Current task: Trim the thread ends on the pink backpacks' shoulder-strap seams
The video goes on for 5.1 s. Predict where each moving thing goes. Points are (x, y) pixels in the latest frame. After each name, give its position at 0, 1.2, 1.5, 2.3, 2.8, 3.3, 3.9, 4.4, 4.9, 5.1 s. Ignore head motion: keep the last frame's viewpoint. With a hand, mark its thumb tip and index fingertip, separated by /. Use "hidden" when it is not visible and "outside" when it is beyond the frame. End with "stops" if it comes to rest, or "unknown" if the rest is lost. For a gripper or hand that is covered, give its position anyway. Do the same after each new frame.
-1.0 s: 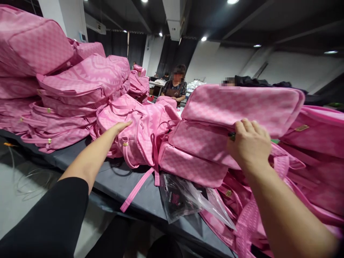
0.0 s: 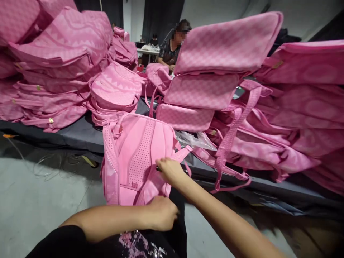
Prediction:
pink checkered backpack: (140, 158) (137, 152) (134, 147) (131, 141) (132, 141) (131, 141) (134, 144) (169, 145) (180, 181) (180, 179)
green and black pen-shaped thread trimmer: (158, 168) (170, 168) (179, 158) (173, 152) (172, 149) (173, 149) (175, 149) (214, 161) (186, 159) (183, 160)
left hand: (176, 218)/(175, 219) (159, 139)/(156, 131) (157, 152)/(157, 147) (159, 150)/(156, 150) (159, 149)/(157, 149) (159, 149)/(157, 149) (156, 151)/(156, 144) (185, 147)/(173, 139) (169, 149)/(175, 149) (171, 150)/(176, 135)
right hand: (165, 166)/(160, 164) (165, 162)/(167, 166) (186, 146)/(173, 150) (164, 148)/(165, 149) (163, 145)/(165, 148) (164, 146)/(165, 149) (166, 146)/(167, 147) (194, 156)/(199, 141) (177, 156)/(175, 148) (175, 159)/(174, 152)

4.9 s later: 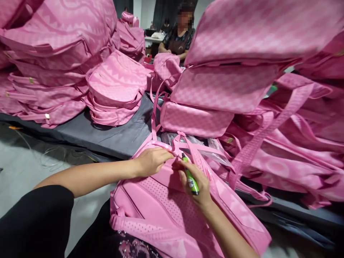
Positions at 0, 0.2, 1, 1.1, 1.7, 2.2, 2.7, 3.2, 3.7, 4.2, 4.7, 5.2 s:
pink checkered backpack: (180, 204) (180, 199) (178, 200) (179, 197) (174, 192) (172, 189) (176, 189) (181, 191) (176, 189) (170, 187) (175, 188) (182, 194)
green and black pen-shaped thread trimmer: (190, 178) (185, 178) (190, 196) (193, 191) (188, 181) (189, 182) (191, 180) (188, 180) (181, 180) (179, 178) (179, 180) (169, 175)
left hand: (170, 162)/(177, 162) (172, 161)/(180, 143) (169, 167)/(188, 154) (170, 166)/(187, 152) (172, 164)/(185, 144) (178, 168)/(197, 151) (173, 166)/(190, 145) (171, 168)/(182, 143) (167, 164)/(181, 143) (164, 158)/(181, 142) (157, 166)/(178, 144) (150, 160)/(174, 147)
right hand: (179, 171)/(177, 161) (176, 175)/(175, 167) (179, 192)/(177, 179) (182, 189)/(180, 176) (179, 179)/(174, 175) (179, 180)/(175, 175) (183, 178)/(177, 174) (178, 176)/(173, 173) (171, 174)/(170, 171) (170, 173)/(170, 172) (170, 173)/(170, 172) (162, 170)/(160, 169)

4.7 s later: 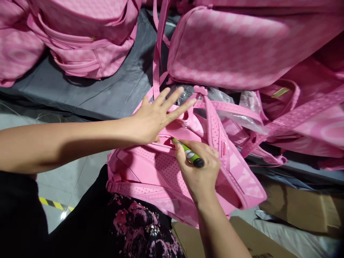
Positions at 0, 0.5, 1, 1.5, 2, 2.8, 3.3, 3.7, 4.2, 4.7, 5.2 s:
pink checkered backpack: (180, 161) (188, 167) (193, 166) (192, 162) (186, 162) (186, 162) (180, 162) (175, 171) (175, 166) (191, 201) (183, 198)
green and black pen-shaped thread trimmer: (188, 153) (174, 147) (178, 148) (165, 145) (163, 143) (161, 142) (157, 141) outside (254, 88) (296, 146) (213, 158)
small flat black tag packet: hidden hidden hidden hidden hidden hidden hidden hidden hidden (218, 128) (188, 138)
left hand: (158, 134)/(193, 100) (147, 127)/(185, 105) (139, 128)/(173, 96) (140, 126)/(172, 97) (139, 126)/(171, 98) (138, 125)/(170, 99) (139, 128)/(166, 100) (141, 124)/(167, 99) (139, 121)/(165, 101) (200, 126)/(200, 124) (182, 136)/(181, 135)
right hand: (176, 143)/(175, 143) (164, 141)/(162, 138) (167, 143)/(166, 138) (154, 141)/(153, 134) (149, 137)/(149, 131) (148, 138)/(146, 131) (143, 137)/(141, 130) (324, 108)/(302, 98) (246, 95)/(246, 96) (244, 136)/(237, 131) (215, 142)/(198, 137)

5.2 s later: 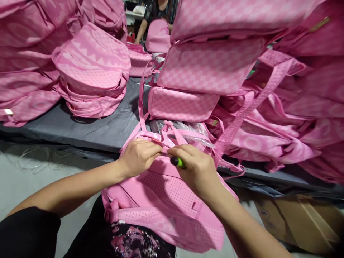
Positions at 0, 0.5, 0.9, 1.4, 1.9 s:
pink checkered backpack: (167, 190) (162, 185) (159, 180) (153, 180) (149, 177)
green and black pen-shaped thread trimmer: (178, 162) (174, 151) (156, 162) (143, 149) (142, 146)
small flat black tag packet: (164, 152) (157, 147) (149, 159) hidden hidden
left hand: (161, 151)/(161, 152) (139, 164)/(141, 159) (138, 164)/(129, 143) (132, 163)/(129, 143) (131, 162)/(129, 144)
right hand: (177, 152)/(169, 151) (166, 152)/(164, 154) (159, 159)/(159, 164) (139, 152)/(141, 157) (136, 152)/(140, 153)

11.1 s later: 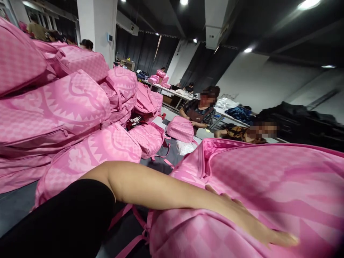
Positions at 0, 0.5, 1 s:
pink checkered backpack: hidden (223, 189) (236, 196)

